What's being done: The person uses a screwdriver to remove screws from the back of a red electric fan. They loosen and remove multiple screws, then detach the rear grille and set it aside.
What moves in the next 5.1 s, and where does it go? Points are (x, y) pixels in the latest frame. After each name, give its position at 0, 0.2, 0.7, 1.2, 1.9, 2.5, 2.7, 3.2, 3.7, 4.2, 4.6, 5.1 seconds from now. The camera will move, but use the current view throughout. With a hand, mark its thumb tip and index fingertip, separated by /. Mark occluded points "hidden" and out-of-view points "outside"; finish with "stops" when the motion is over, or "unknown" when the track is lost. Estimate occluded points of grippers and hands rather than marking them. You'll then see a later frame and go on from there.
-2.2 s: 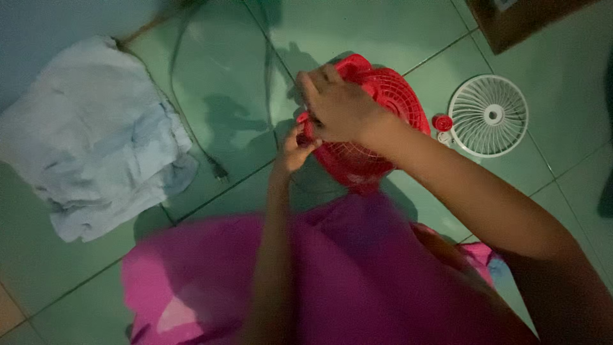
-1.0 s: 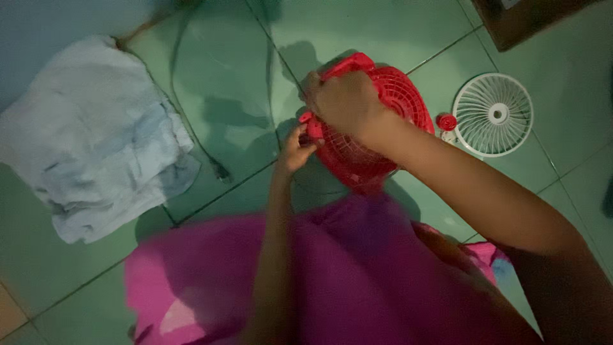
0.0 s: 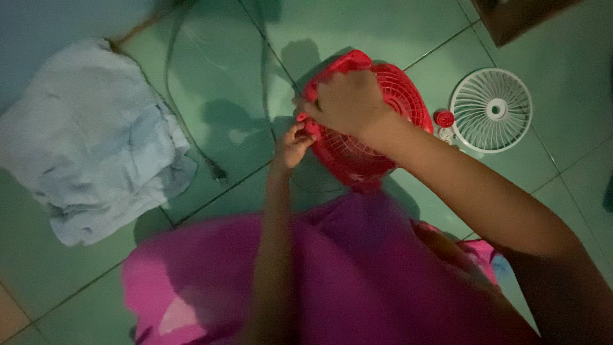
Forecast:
red electric fan: (366, 119) (364, 119) (363, 121) (368, 119) (369, 121) (370, 119) (368, 121) (367, 121) (359, 121) (371, 123) (395, 128) (414, 129)
black and orange screwdriver: hidden (312, 112) (315, 98) (317, 103) (320, 112) (328, 106) (330, 100) (333, 114) (357, 131) (396, 169) (409, 202) (410, 192)
left hand: (312, 137)/(304, 126) (312, 137)/(309, 126) (310, 135)/(307, 125) (321, 137)/(316, 129) (322, 141)/(313, 125) (301, 124)/(303, 126) (298, 117)/(299, 120) (305, 120)/(303, 124) (292, 122)/(296, 115) (314, 159)/(307, 130) (341, 169)/(338, 137) (356, 152)/(362, 136)
right hand: (307, 108)/(345, 110) (305, 129)/(325, 112) (303, 104)/(328, 83) (310, 104)/(323, 90) (312, 134)/(307, 96) (307, 111)/(313, 101) (312, 107)/(340, 90) (322, 120)/(342, 103) (343, 139)/(357, 120) (397, 181)/(396, 158) (405, 213)/(413, 192) (412, 203)/(412, 199)

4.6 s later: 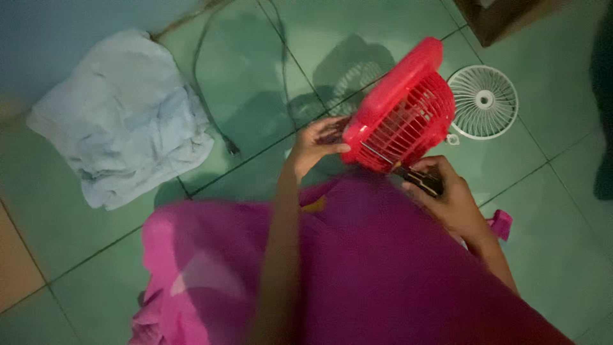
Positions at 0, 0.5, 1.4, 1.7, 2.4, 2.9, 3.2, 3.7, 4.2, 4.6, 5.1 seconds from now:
red electric fan: (398, 109) (415, 109) (419, 95) (418, 91) (416, 89) (416, 91) (417, 90) (424, 88) stops
black and orange screwdriver: (410, 174) (412, 172) (415, 162) (416, 163) (416, 157) (412, 164) (413, 162) (414, 159) (413, 154) (411, 155) (417, 153)
small white oval cap: hidden hidden (369, 113) (351, 105) (345, 107) (349, 119) (351, 126) (350, 129) (348, 133) (353, 131) (357, 120)
left hand: (347, 147)/(345, 118) (361, 130)/(368, 116) (369, 119)/(368, 112) (345, 107)/(353, 95) (334, 108)/(355, 99) (337, 115)/(353, 109) (366, 134)/(366, 116) (374, 134)/(368, 115) (372, 130)/(358, 111) (374, 129)/(362, 109) (377, 125)/(363, 107)
right hand: (406, 184)/(414, 167) (413, 182)/(414, 180) (414, 172)/(421, 159) (412, 173)/(419, 162) (417, 167)/(423, 155) (408, 175)/(421, 163) (413, 175)/(418, 164) (416, 170)/(422, 169) (415, 161)/(417, 150) (407, 165)/(413, 149) (417, 170)/(421, 148)

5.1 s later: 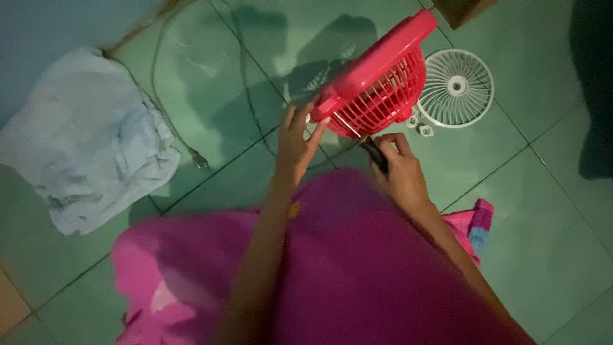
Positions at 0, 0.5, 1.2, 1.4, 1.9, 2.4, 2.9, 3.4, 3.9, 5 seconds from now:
red electric fan: (374, 79) (376, 78) (372, 77) (372, 76) (375, 78) (375, 75) (370, 77) (373, 77) (356, 72) (309, 77)
black and orange screwdriver: (371, 147) (363, 152) (364, 149) (367, 144) (367, 149) (375, 141) (374, 143) (421, 155) (423, 86) (394, 141)
small white oval cap: (308, 118) (309, 117) (306, 119) (306, 119) (307, 120) (309, 119) (290, 132) hidden hidden (306, 121)
left hand: (329, 121)/(313, 103) (328, 120)/(313, 106) (329, 120)/(315, 102) (328, 121)/(315, 109) (329, 120)/(315, 104) (333, 120)/(315, 101) (316, 136)/(296, 115) (327, 128)/(307, 95) (323, 123)/(307, 97) (320, 144)/(316, 124)
right hand: (373, 165)/(374, 142) (362, 167)/(371, 150) (363, 162)/(369, 147) (371, 159)/(377, 146) (376, 150)/(371, 152) (364, 159)/(388, 135) (367, 155)/(384, 135) (410, 159)/(415, 151) (423, 91)/(407, 96) (387, 153)/(392, 141)

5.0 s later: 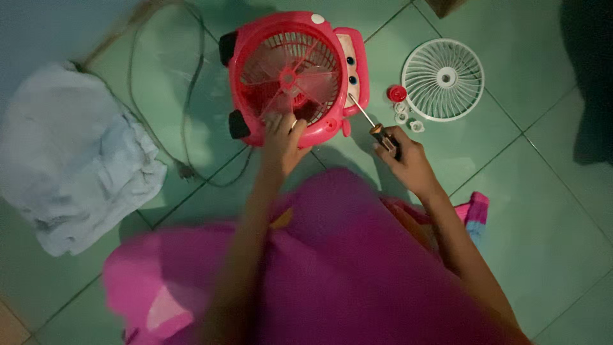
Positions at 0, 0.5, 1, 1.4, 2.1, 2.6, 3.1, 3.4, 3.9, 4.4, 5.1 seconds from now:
red electric fan: (292, 79) (293, 78) (287, 73) (318, 101) (295, 48) (287, 36) (293, 33) (285, 43) (272, 73) (294, 108) (302, 112)
black and orange screwdriver: (382, 137) (386, 158) (347, 122) (360, 132) (386, 151) stops
small white oval cap: (294, 124) (296, 122) (283, 106) (271, 86) (238, 31) outside outside outside (182, 49) (214, 68) (222, 75)
tiny dark screw: hidden hidden hidden hidden hidden (351, 52) (355, 55) hidden hidden hidden (426, 128)
left hand: (310, 146)/(303, 125) (312, 145)/(309, 120) (307, 133)/(295, 104) (313, 119)/(290, 86) (254, 37)/(256, 32) (245, 11)/(242, 6) outside (235, 10)/(216, 22) (200, 61)/(200, 54) (245, 79)/(239, 77) (237, 86)/(249, 85)
right hand: (377, 149)/(382, 137) (383, 171)/(396, 156) (340, 126)/(344, 118) (349, 135)/(351, 131) (370, 51)/(369, 51) (363, 51)/(360, 55) (365, 59)/(362, 61) (391, 77)/(387, 76) (421, 117)/(421, 119) (433, 134)/(435, 133) (351, 161)/(362, 106)

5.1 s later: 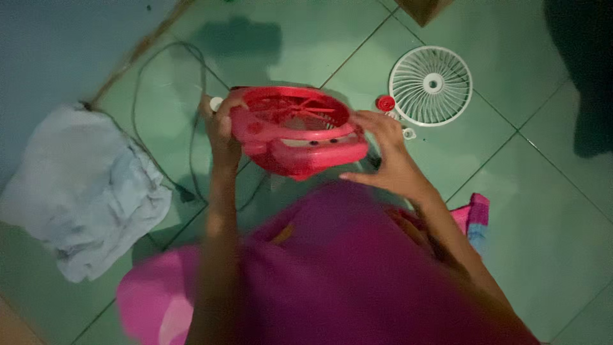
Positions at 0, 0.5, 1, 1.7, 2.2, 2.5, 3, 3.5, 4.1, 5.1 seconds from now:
red electric fan: (297, 130) (302, 134) (309, 132) (306, 135) (311, 138) (294, 144) (292, 130) (292, 128) (295, 127) (302, 128)
black and orange screwdriver: (374, 161) (374, 161) (374, 161) (374, 161) (374, 161) (374, 161) (374, 161) (383, 167) (415, 156) (379, 123)
small white oval cap: (216, 103) (237, 102) (271, 93) (358, 94) (366, 90) stops
left hand: (232, 111)/(244, 109) (239, 108)/(232, 94) (272, 97)/(267, 92) (353, 94)/(355, 86) (337, 93)/(333, 73) (211, 123)/(228, 102) (256, 84)/(253, 79) (249, 84)/(245, 89) (250, 84)/(247, 93) (260, 84)/(256, 91)
right hand: (349, 176)/(355, 124) (346, 177)/(341, 145) (347, 172)/(342, 139) (349, 169)/(346, 142) (355, 174)/(347, 140) (334, 154)/(321, 117) (310, 90)/(318, 94) (385, 180)/(398, 160) (415, 164)/(421, 162) (362, 126)/(377, 113)

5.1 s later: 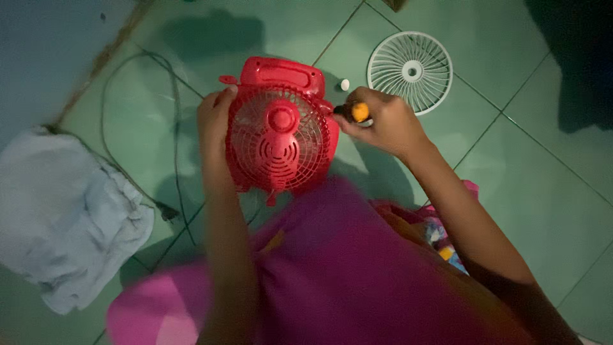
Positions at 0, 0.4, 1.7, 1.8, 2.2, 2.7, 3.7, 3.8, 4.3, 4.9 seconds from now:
black and orange screwdriver: (349, 112) (328, 96) (316, 94) (317, 97) (318, 92) (321, 100) (322, 86) (323, 90) (326, 91) (327, 82)
left hand: (232, 87)/(231, 95) (237, 82)/(235, 108) (337, 108)/(319, 91) (339, 106)/(314, 85) (339, 105)/(325, 89) (342, 111)/(315, 88) (344, 111)/(332, 78) (336, 116)/(331, 104) (352, 101)/(332, 93) (343, 98)/(332, 84)
right hand: (339, 118)/(352, 103) (320, 95)/(344, 103) (318, 88)/(351, 90) (319, 96)/(344, 83) (335, 106)/(327, 84) (323, 100)/(333, 88) (335, 106)/(340, 87) (345, 113)/(337, 99) (337, 82)/(359, 89) (335, 97)/(333, 85)

